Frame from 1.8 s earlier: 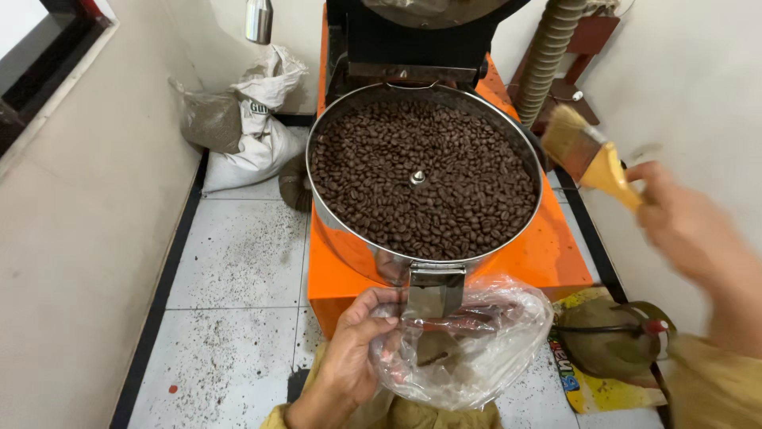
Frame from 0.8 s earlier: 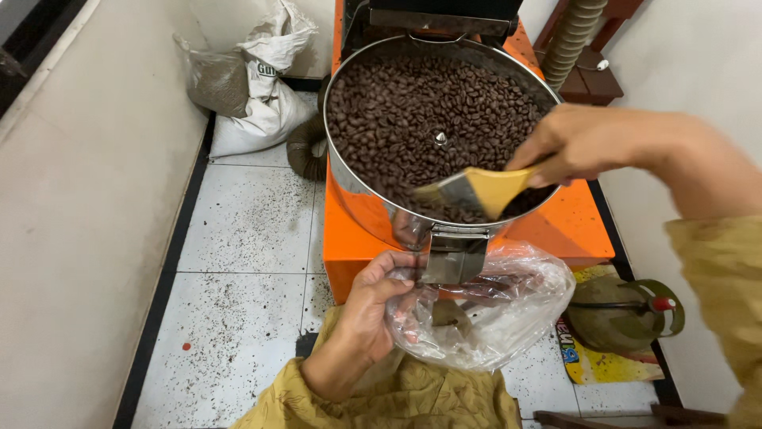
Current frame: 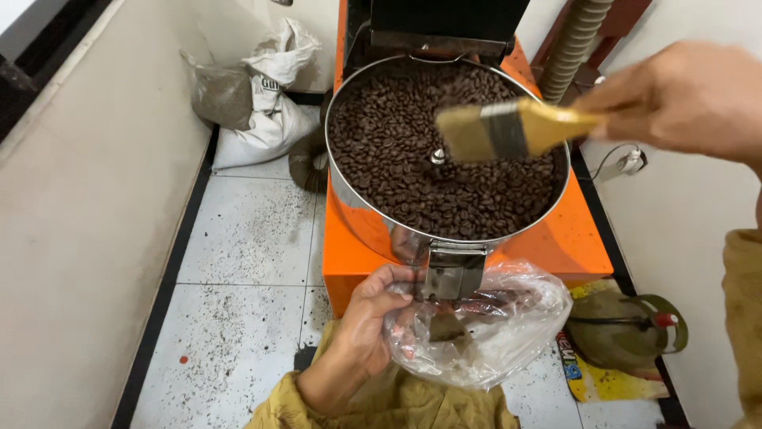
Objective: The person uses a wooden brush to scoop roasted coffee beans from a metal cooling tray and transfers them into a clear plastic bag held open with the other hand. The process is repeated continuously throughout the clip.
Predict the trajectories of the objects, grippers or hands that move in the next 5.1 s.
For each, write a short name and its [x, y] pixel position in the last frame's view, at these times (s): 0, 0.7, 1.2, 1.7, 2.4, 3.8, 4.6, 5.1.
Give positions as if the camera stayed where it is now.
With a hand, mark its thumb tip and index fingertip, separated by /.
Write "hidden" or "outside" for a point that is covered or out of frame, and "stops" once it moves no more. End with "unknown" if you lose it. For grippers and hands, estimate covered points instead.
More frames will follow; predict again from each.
yellow-handled paintbrush: [526, 127] [522, 137] [515, 174] [504, 175] [479, 193] [455, 117] [525, 120] [492, 187]
right hand: [595, 129]/[571, 110] [611, 141]/[583, 110] [590, 149]/[583, 162] [563, 139]/[545, 145] [526, 155]/[516, 161] [526, 97]/[513, 87] [586, 100]/[594, 110] [551, 161]/[549, 159]

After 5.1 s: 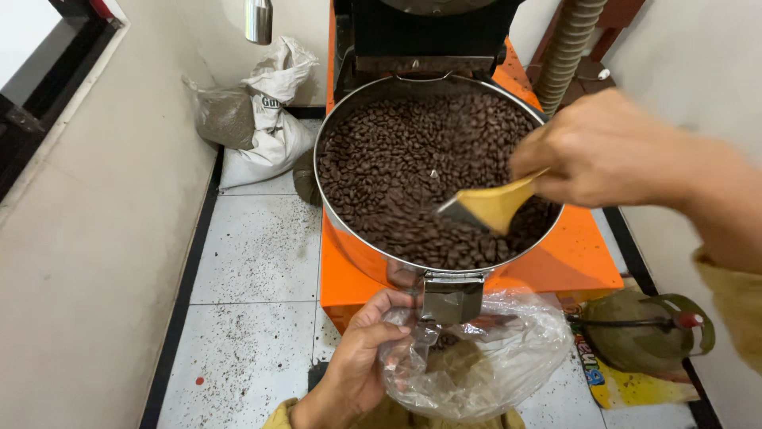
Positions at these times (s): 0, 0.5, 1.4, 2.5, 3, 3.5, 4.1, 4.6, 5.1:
yellow-handled paintbrush: [488, 206] [495, 209] [470, 221] [487, 215] [470, 222] [480, 212] [515, 151] [512, 169] [507, 179]
clear plastic bag: [475, 356] [473, 351] [468, 346] [472, 338] [470, 340] [469, 348] stops
right hand: [547, 178]/[545, 175] [547, 175]/[545, 175] [505, 196]/[509, 199] [537, 192]/[538, 193] [528, 189]/[532, 188] [535, 183]/[544, 183] [561, 129]/[571, 127] [576, 133]/[598, 123] [567, 144]/[576, 138]

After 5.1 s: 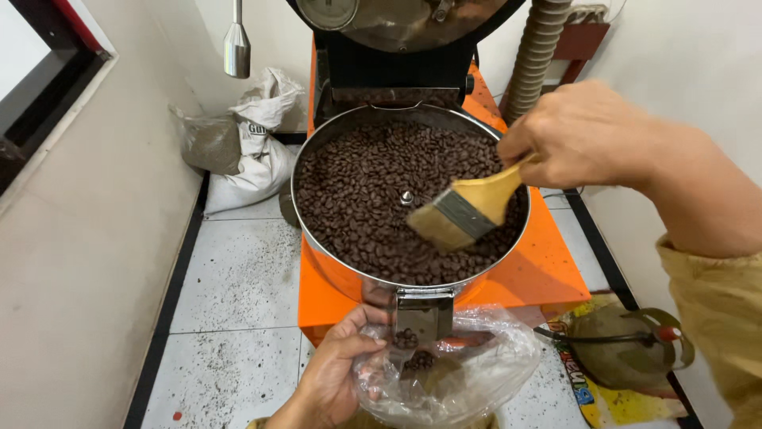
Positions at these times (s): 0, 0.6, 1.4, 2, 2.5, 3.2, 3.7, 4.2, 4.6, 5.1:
yellow-handled paintbrush: [479, 203] [473, 209] [480, 218] [457, 236] [409, 223] [490, 183] [455, 226] [465, 228] [455, 219] [441, 212]
right hand: [531, 170]/[538, 164] [514, 189]/[532, 178] [522, 199]/[536, 190] [493, 213]/[501, 202] [445, 202]/[463, 204] [529, 164]/[528, 160] [484, 211]/[496, 208] [502, 212]/[518, 208] [492, 203]/[468, 170] [434, 380]/[430, 314]

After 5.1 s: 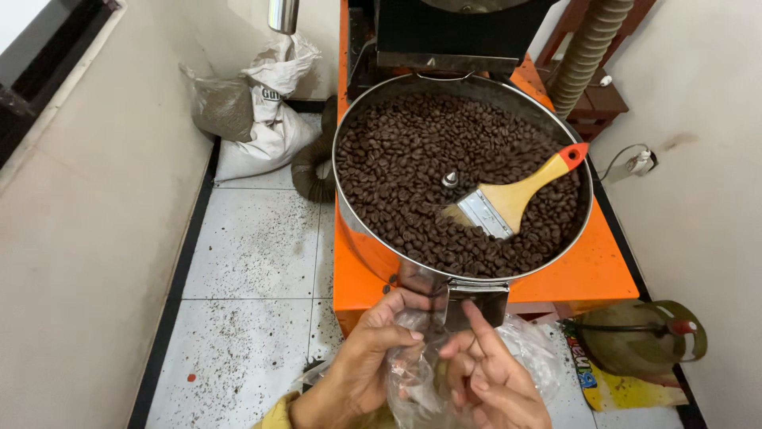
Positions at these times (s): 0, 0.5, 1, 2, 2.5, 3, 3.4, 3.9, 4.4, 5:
yellow-handled paintbrush: [505, 203] [505, 203] [486, 202] [497, 224] [517, 217] [528, 197] [533, 172] [495, 221] [500, 225] [478, 230]
right hand: [474, 373]/[466, 303] [597, 226]/[538, 194] [538, 189]/[529, 186] [529, 219]/[534, 201] [550, 208]/[554, 192] [568, 185]/[558, 169] [577, 155]/[570, 134] [527, 214]/[526, 205] [538, 197]/[555, 199] [511, 218]/[520, 211]

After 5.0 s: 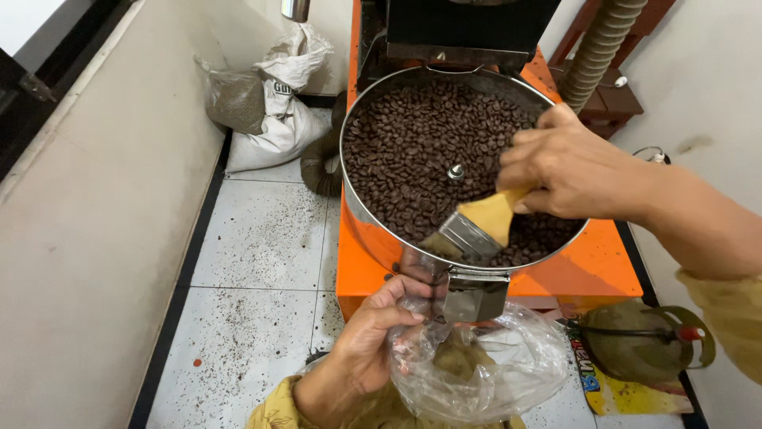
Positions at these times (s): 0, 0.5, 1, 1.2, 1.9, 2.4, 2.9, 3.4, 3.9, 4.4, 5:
yellow-handled paintbrush: [485, 222] [517, 199] [501, 218] [515, 220] [582, 158] [516, 209] [499, 211] [518, 199] [495, 211] [516, 212] [577, 157]
right hand: [518, 211]/[527, 204] [558, 187]/[550, 169] [533, 210]/[546, 207] [543, 209]/[554, 207] [637, 129]/[646, 119] [542, 205]/[557, 203] [526, 208]/[540, 199] [545, 196]/[552, 189] [521, 211]/[525, 203] [547, 203]/[564, 198] [638, 133]/[628, 124]

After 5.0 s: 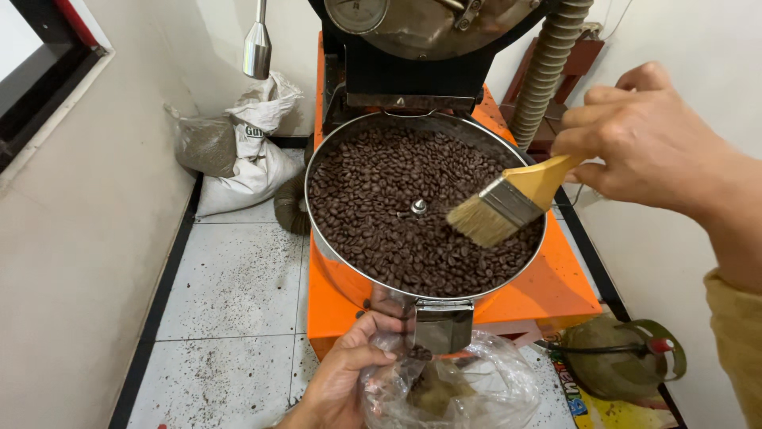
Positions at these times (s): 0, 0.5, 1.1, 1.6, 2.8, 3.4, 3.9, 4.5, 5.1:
yellow-handled paintbrush: [529, 189] [489, 225] [515, 206] [486, 239] [459, 249] [524, 203] [482, 247] [509, 212] [469, 241]
right hand: [577, 167]/[568, 159] [520, 216]/[534, 214] [549, 181]/[553, 185] [513, 229]/[512, 229] [485, 245]/[490, 235] [565, 190]/[555, 178] [506, 237]/[507, 235] [537, 202]/[530, 195] [490, 240]/[499, 236]

